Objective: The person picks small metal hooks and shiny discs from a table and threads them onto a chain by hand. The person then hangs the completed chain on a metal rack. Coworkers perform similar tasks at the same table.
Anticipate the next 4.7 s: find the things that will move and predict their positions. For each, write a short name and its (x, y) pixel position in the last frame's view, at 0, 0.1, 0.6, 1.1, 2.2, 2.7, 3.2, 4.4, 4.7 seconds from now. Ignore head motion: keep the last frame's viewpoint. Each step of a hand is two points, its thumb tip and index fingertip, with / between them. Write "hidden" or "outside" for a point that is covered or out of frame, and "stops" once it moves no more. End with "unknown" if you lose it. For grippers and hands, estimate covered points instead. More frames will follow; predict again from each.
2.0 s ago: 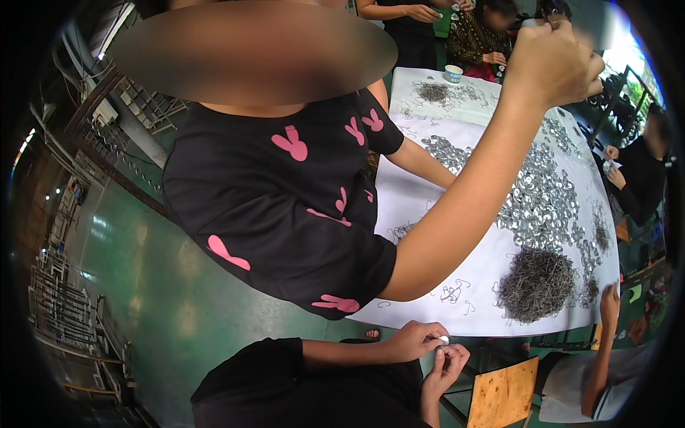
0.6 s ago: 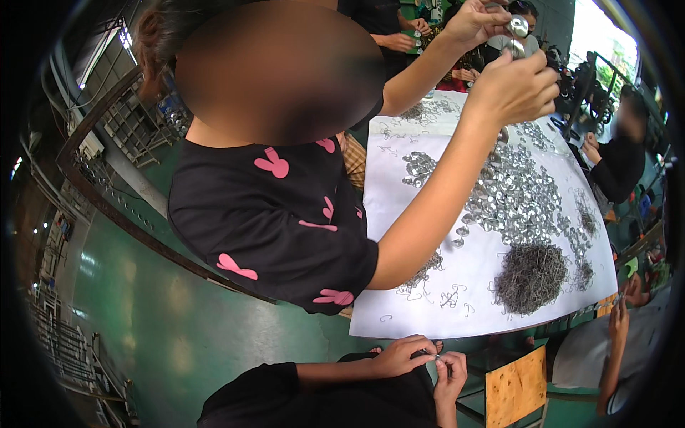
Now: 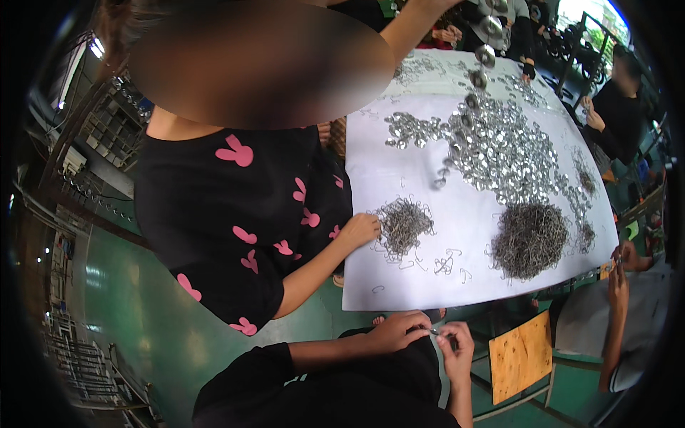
chain of metal discs and hooks: (433, 333) (429, 332) (426, 323) (424, 323) (423, 324) (436, 321) (470, 315) (472, 315) (453, 319)
small metal hook: hidden hidden hidden hidden (456, 263) (440, 323) hidden hidden hidden
shiny metal disc: hidden hidden hidden hidden hidden hidden hidden (469, 242) (456, 294)
left hand: (426, 334)/(427, 329) (424, 334)/(425, 329) (420, 328)/(421, 323) (418, 328)/(418, 323) (418, 327)/(418, 321) (429, 324)/(430, 317) (468, 234)/(467, 233) (469, 251)/(470, 237) (455, 295)/(462, 288)
right hand: (441, 336)/(445, 331) (453, 325)/(455, 321) (457, 260)/(454, 257) (445, 267)/(445, 266) (455, 263)/(455, 265) (444, 322)/(446, 322) (471, 325)/(474, 325) (480, 324)/(481, 325) (460, 325)/(462, 326)

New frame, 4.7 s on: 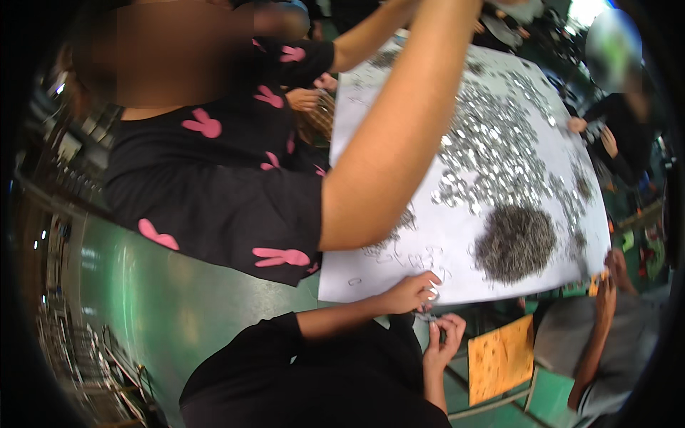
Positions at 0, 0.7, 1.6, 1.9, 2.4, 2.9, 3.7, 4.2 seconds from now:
chain of metal discs and hooks: (426, 318) (410, 312) (400, 310) (400, 309) (400, 307) (416, 309) (462, 313) (464, 319)
shiny metal disc: (432, 292) (412, 304) (401, 309) (401, 306) (401, 305) (415, 308) hidden hidden
small metal hook: hidden hidden (422, 261) (428, 274) (421, 296) (421, 307) hidden hidden
left hand: (431, 294)/(439, 286) (406, 304)/(416, 290) (396, 314)/(402, 294) (393, 309)/(398, 286) (394, 308)/(393, 276) (407, 313)/(408, 281) (464, 223)/(470, 209) (469, 214)/(471, 207)
right hand: (433, 325)/(436, 326) (408, 315)/(412, 315) (425, 266)/(426, 263) (429, 276)/(432, 276) (424, 294)/(423, 294) (421, 309)/(423, 310) (461, 321)/(464, 321) (464, 326)/(467, 326)

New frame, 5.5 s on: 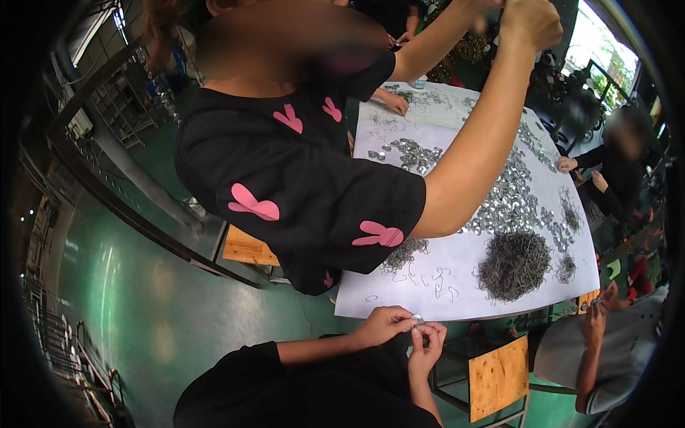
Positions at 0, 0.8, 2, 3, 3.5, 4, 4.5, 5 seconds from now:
chain of metal discs and hooks: (416, 323) (402, 339) (390, 341) (412, 336) (406, 348) (402, 345) (398, 341) (394, 339)
shiny metal disc: (416, 319) (413, 329) (412, 338) hidden hidden hidden hidden hidden
small metal hook: hidden hidden (438, 268) (454, 327) hidden hidden hidden hidden
shiny metal disc: hidden hidden hidden hidden (450, 224) (449, 326) (433, 330) (432, 330)
left hand: (412, 322)/(414, 321) (406, 335)/(407, 330) (406, 341)/(409, 336) (442, 288)/(446, 282) (447, 226)/(445, 222) (446, 328)/(445, 327) (427, 334)/(430, 328) (424, 337)/(428, 331)
right hand: (413, 331)/(418, 330) (435, 334)/(436, 333) (441, 265)/(439, 267) (452, 331)/(455, 330) (461, 336)/(464, 335) (448, 337)/(451, 336) (437, 337)/(441, 336) (442, 291)/(438, 289)

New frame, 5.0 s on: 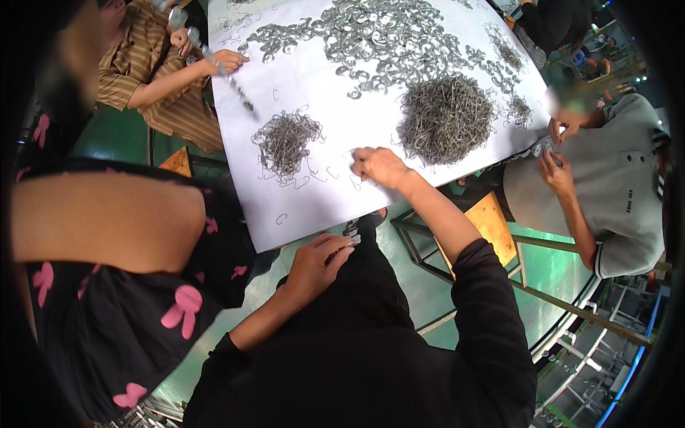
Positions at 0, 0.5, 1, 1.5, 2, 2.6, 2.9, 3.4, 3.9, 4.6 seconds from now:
chain of metal discs and hooks: (352, 232) (347, 228) (393, 234) (445, 275) (494, 343) (578, 423) (586, 422) (589, 355) stops
small metal hook: (353, 163) (358, 175) (423, 261) hidden hidden hidden hidden hidden hidden hidden
left hand: (348, 250)/(351, 241) (358, 243)/(359, 238) (414, 264)/(416, 256) (483, 317)/(494, 309) (534, 369)/(552, 365) (550, 314)/(557, 314) (550, 305)/(555, 305) (544, 306)/(549, 306) (511, 280)/(520, 275) (335, 156)/(339, 149)
right hand: (364, 175)/(360, 174) (360, 178)/(364, 176) (422, 266)/(422, 264) (488, 313)/(489, 313) (542, 388)/(542, 387) unknown

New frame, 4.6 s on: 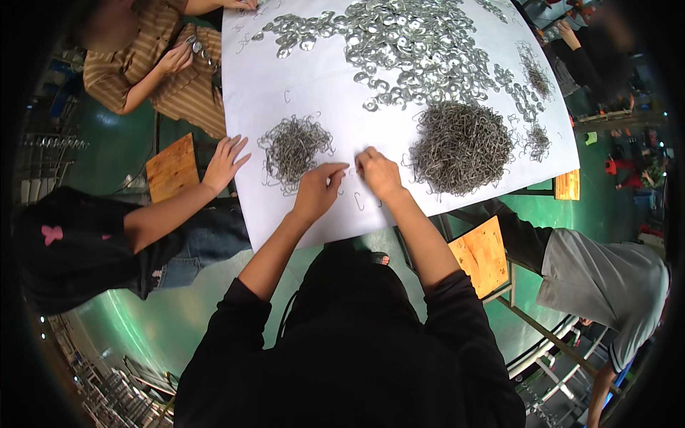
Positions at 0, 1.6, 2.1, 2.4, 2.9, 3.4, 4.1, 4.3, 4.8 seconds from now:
small metal hook: (359, 167) (408, 155) (406, 146) (407, 152) hidden hidden hidden hidden hidden
shiny metal disc: hidden (398, 148) (402, 148) (408, 141) (369, 154) hidden hidden hidden hidden
shiny metal disc: hidden hidden hidden (381, 101) (360, 137) (336, 164) (344, 148) (331, 145) (326, 158)
short chain of discs and hooks: hidden hidden hidden hidden hidden (334, 168) (344, 153) (330, 147) (328, 161)
left hand: (341, 173)/(346, 165) (396, 157)/(395, 143) (395, 152)/(398, 141) (383, 103)/(385, 94) (362, 129)/(368, 126) (334, 159)/(341, 155) (337, 151)/(344, 134) (325, 153)/(330, 132) (323, 165)/(323, 151)
right hand: (363, 167)/(362, 165) (409, 154)/(407, 155) (404, 150)/(403, 149) (408, 145)/(409, 144) (370, 158)/(372, 153) (341, 175)/(344, 172) (353, 164)/(355, 161) (355, 169)/(360, 157) (352, 199)/(356, 199)

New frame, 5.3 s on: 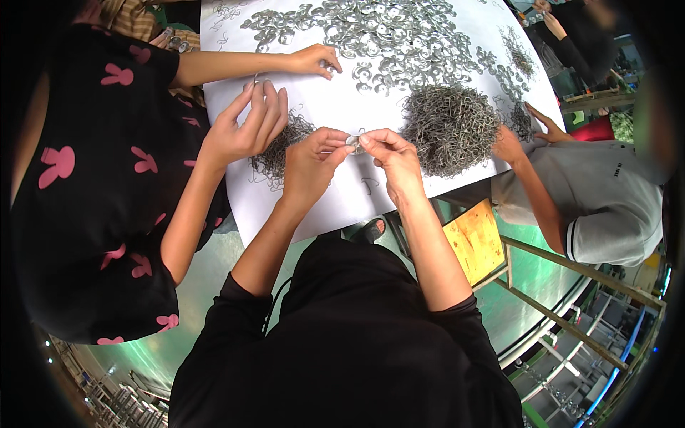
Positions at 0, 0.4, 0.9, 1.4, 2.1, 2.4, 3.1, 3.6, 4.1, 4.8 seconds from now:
short chain of discs and hooks: (355, 144) (381, 142) (475, 231) (496, 360) (476, 392) (485, 391) (493, 384) (495, 383) (497, 385) hidden
left hand: (348, 150)/(345, 140) (375, 150)/(373, 139) (465, 230)/(476, 227) (494, 357)/(501, 357) (491, 393)/(501, 387) (499, 388)/(502, 385) (499, 386)/(501, 385) (500, 384)/(502, 384) (499, 383)/(502, 383) (486, 379)/(491, 380)
right hand: (360, 139)/(361, 140) (385, 142)/(389, 139) (476, 240)/(483, 238) (492, 362)/(495, 363) (475, 395)/(476, 397) (485, 394)/(484, 396) (493, 386)/(493, 389) (494, 384)/(495, 385) (494, 384)/(494, 384) (419, 372)/(421, 373)

